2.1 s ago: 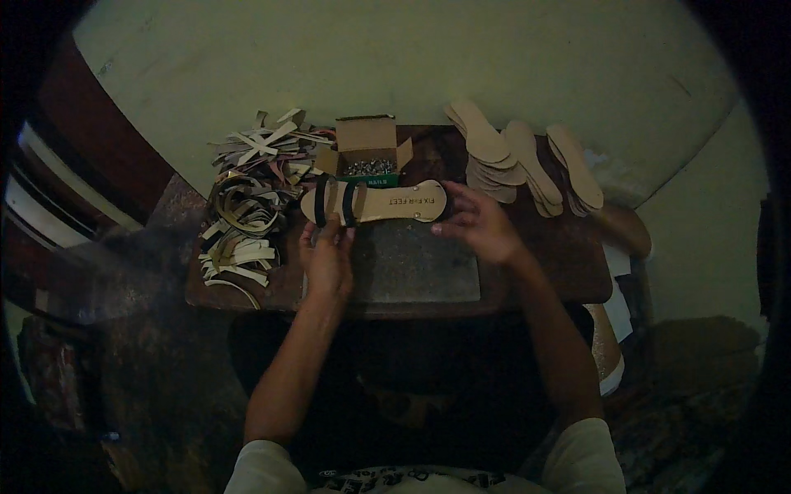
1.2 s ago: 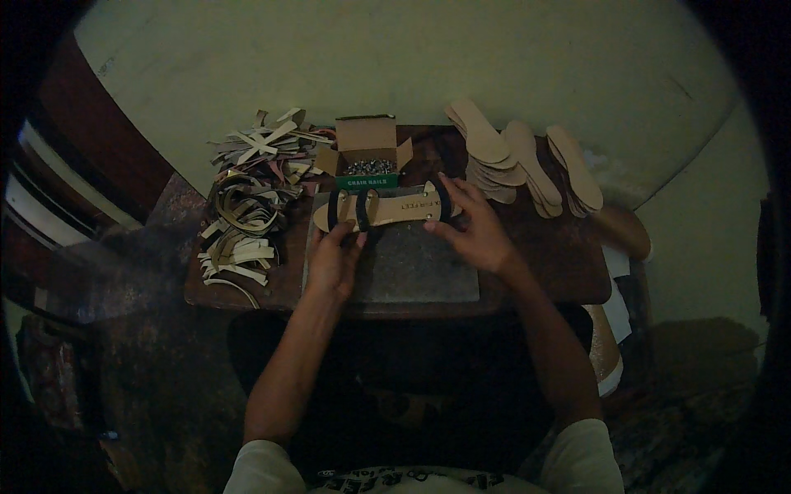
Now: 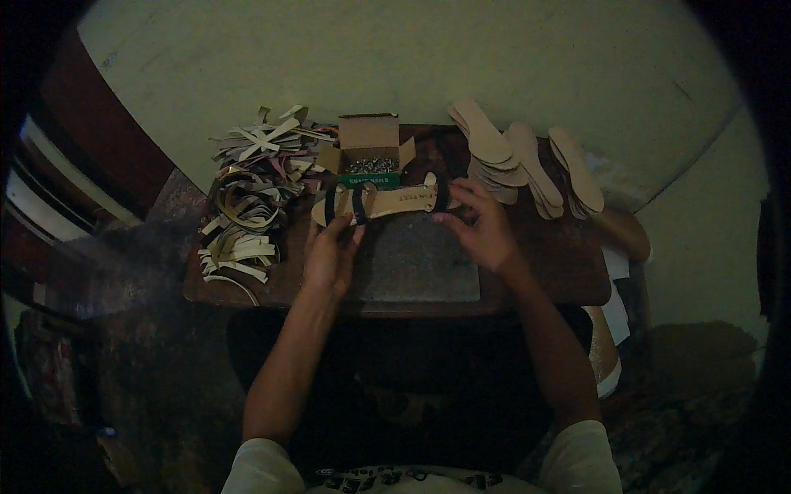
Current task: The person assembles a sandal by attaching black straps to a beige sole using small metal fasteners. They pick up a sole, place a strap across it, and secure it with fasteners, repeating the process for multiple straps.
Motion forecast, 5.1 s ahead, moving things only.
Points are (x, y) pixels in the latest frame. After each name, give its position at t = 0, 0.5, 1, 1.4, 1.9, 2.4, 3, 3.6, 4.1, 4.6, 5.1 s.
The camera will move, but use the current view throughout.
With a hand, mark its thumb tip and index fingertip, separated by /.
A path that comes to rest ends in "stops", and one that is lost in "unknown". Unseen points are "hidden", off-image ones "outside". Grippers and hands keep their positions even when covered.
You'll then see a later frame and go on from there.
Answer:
beige sandal with black straps: (386, 201) (390, 202) (392, 205) (382, 200) (373, 195) (375, 198) (377, 199) (373, 214) (376, 196) (364, 199) (355, 216)
left hand: (347, 218)/(336, 201) (348, 216)/(340, 203) (351, 217)/(343, 201) (347, 214)/(332, 198) (337, 210)/(326, 202) (338, 210)/(329, 200) (343, 210)/(332, 198) (326, 198)/(312, 188) (390, 222)/(385, 214) (394, 226)/(386, 221) (388, 226)/(388, 227)
right hand: (439, 222)/(448, 185) (446, 213)/(448, 175) (439, 222)/(445, 179) (439, 233)/(448, 173) (443, 227)/(452, 175) (442, 206)/(448, 186) (449, 202)/(450, 189) (430, 244)/(430, 236) (434, 215)/(433, 212) (430, 216)/(429, 211) (411, 244)/(426, 199)

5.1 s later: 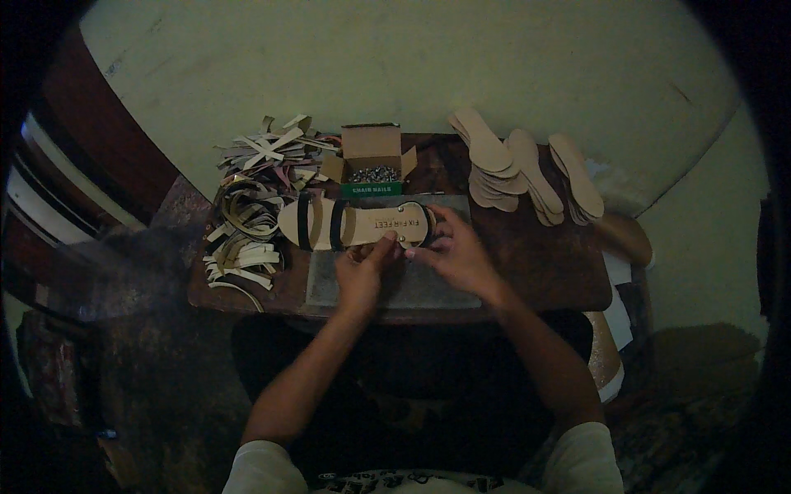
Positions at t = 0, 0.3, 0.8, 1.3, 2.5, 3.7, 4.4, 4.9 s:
beige sandal with black straps: (357, 225) (359, 225) (357, 220) (367, 211) (578, 280) (577, 248) (565, 249) (565, 249)
beige sole: (578, 177) (578, 177) (578, 177) (578, 177) (578, 177) (578, 177) (576, 168) (471, 159)
left hand: (389, 234)/(389, 235) (393, 237)/(390, 235) (389, 235)/(387, 231) (388, 231)/(382, 224) (526, 299)/(521, 277) (553, 227)/(552, 222) (546, 211)/(545, 198) (475, 178)/(473, 172)
right hand: (412, 252)/(426, 208) (421, 241)/(429, 206) (434, 227)/(432, 212) (434, 228)/(435, 216) (577, 293)/(575, 286) (592, 248)/(598, 242) (573, 199)/(585, 189) (517, 204)/(508, 178)

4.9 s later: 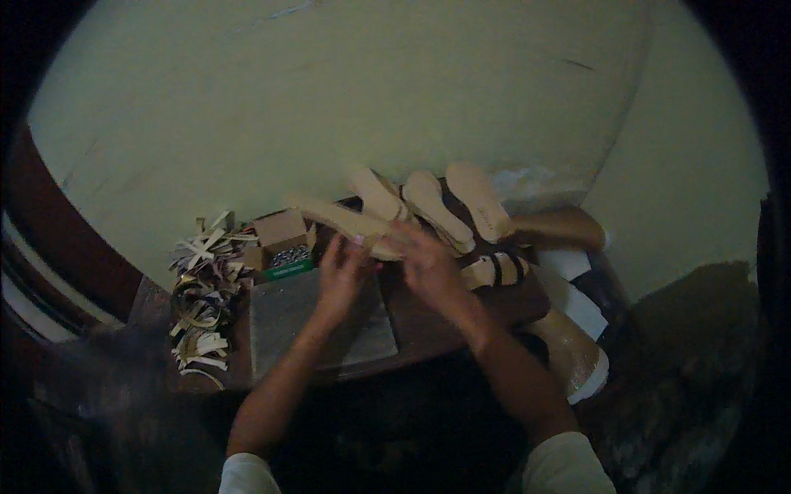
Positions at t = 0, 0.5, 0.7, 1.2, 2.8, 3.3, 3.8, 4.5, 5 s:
beige sole: (353, 226) (291, 300) (302, 290) (319, 285) (324, 287) (413, 206) (471, 201) (478, 191) (485, 183)
left hand: (362, 241)/(365, 233) (298, 303)/(300, 297) (274, 296)/(274, 291) (270, 299)/(278, 293) (335, 316)/(336, 307) (407, 237)/(402, 224) (478, 216)/(471, 209) (471, 214)/(452, 204) (472, 198)/(463, 195)
right hand: (409, 252)/(391, 233) (334, 313)/(333, 283) (351, 284)/(352, 265) (367, 272)/(368, 255) (356, 297)/(353, 293) (438, 241)/(438, 221) (500, 215)/(503, 207) (501, 208)/(505, 204) (501, 204)/(507, 201)

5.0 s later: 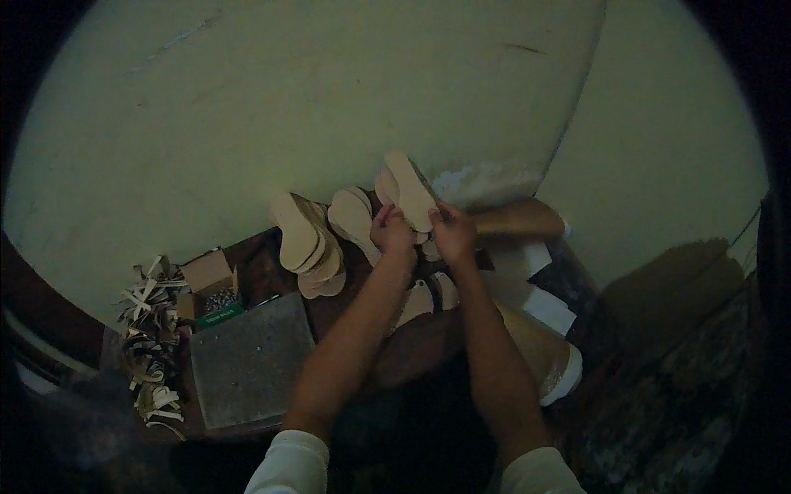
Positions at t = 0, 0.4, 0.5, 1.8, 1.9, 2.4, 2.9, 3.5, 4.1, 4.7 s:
beige sole: (355, 222) (355, 222) (355, 222) (352, 216) (355, 201) (234, 346) (266, 344) (243, 372) (261, 368) (262, 377)
left hand: (399, 211)/(390, 207) (408, 207)/(408, 204) (399, 207)/(404, 203) (296, 283)/(298, 269) (282, 287)/(283, 273) (234, 343)/(229, 332) (248, 349)/(240, 333) (216, 345)/(210, 335) (244, 352)/(224, 329) (139, 357)/(137, 353)
right hand: (432, 214)/(440, 207) (431, 221)/(438, 211) (423, 220)/(432, 208) (363, 255)/(373, 228) (355, 251)/(370, 220) (277, 395)/(260, 352) (277, 351)/(274, 321) (268, 359)/(263, 345) (278, 332)/(282, 327) (220, 378)/(214, 365)

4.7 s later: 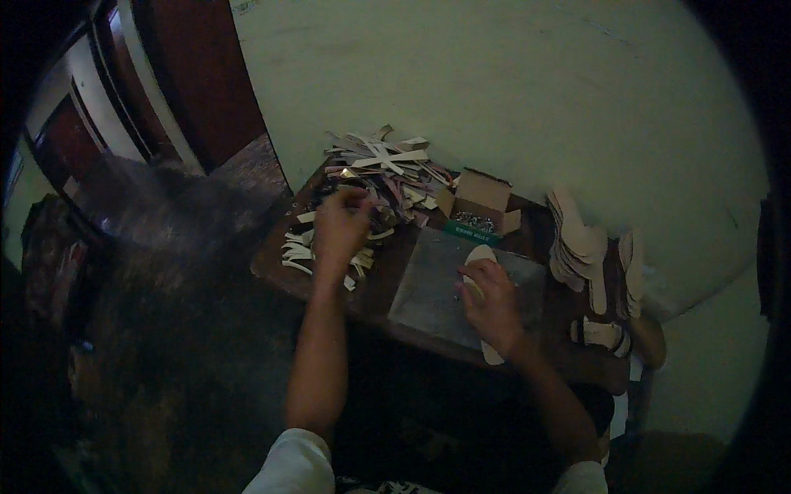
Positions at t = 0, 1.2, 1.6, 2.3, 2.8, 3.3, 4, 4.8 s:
black strap: hidden (470, 240) (506, 286) (510, 290) (498, 286) (493, 296) (508, 291) (513, 289)
bunch of black straps: (345, 193) (475, 237) (533, 285) (547, 288) (565, 278) (575, 280) (563, 276) (563, 276)
left hand: (373, 203)/(364, 197) (440, 218)/(433, 215) (508, 290)/(500, 298) (507, 285)/(502, 274) (498, 282)/(493, 267) (497, 288)/(492, 268) (500, 291)/(496, 259) (501, 289)/(501, 280)
right hand: (461, 285)/(464, 271) (482, 265)/(478, 261) (501, 308)/(508, 295) (523, 294)/(504, 296) (551, 284)/(538, 293) (544, 290)/(560, 271) (521, 299)/(528, 287) (524, 294)/(513, 292)

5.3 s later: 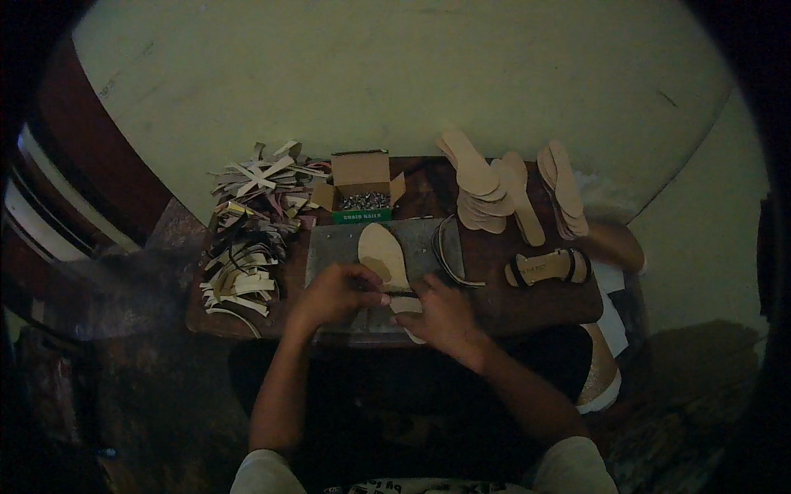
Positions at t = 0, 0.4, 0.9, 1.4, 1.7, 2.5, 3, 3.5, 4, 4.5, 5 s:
beige sole: (393, 279) (375, 286) (363, 294) (404, 301) (417, 302) (407, 309) (402, 319) (410, 313) (412, 312) (388, 310) (382, 311)
black strap: (398, 293) (400, 286) (393, 287) (407, 247) (409, 255) (417, 256) (416, 259) (420, 257) (422, 257) (411, 237) (407, 243)
left hand: (385, 300)/(377, 286) (400, 284)/(402, 272) (389, 287)/(386, 286) (408, 280)/(400, 260) (409, 276)/(405, 260) (393, 266)/(397, 259) (387, 260)/(391, 251) (392, 266)/(394, 250) (401, 272)/(401, 256) (387, 265)/(385, 257) (384, 267)/(382, 253)
right hand: (400, 318)/(414, 288) (399, 322)/(403, 286) (413, 289)/(415, 267) (431, 257)/(432, 246) (424, 266)/(426, 260) (422, 269)/(418, 271) (413, 282)/(412, 282) (421, 271)/(419, 265) (421, 271)/(419, 267) (430, 270)/(437, 243) (433, 267)/(431, 246)

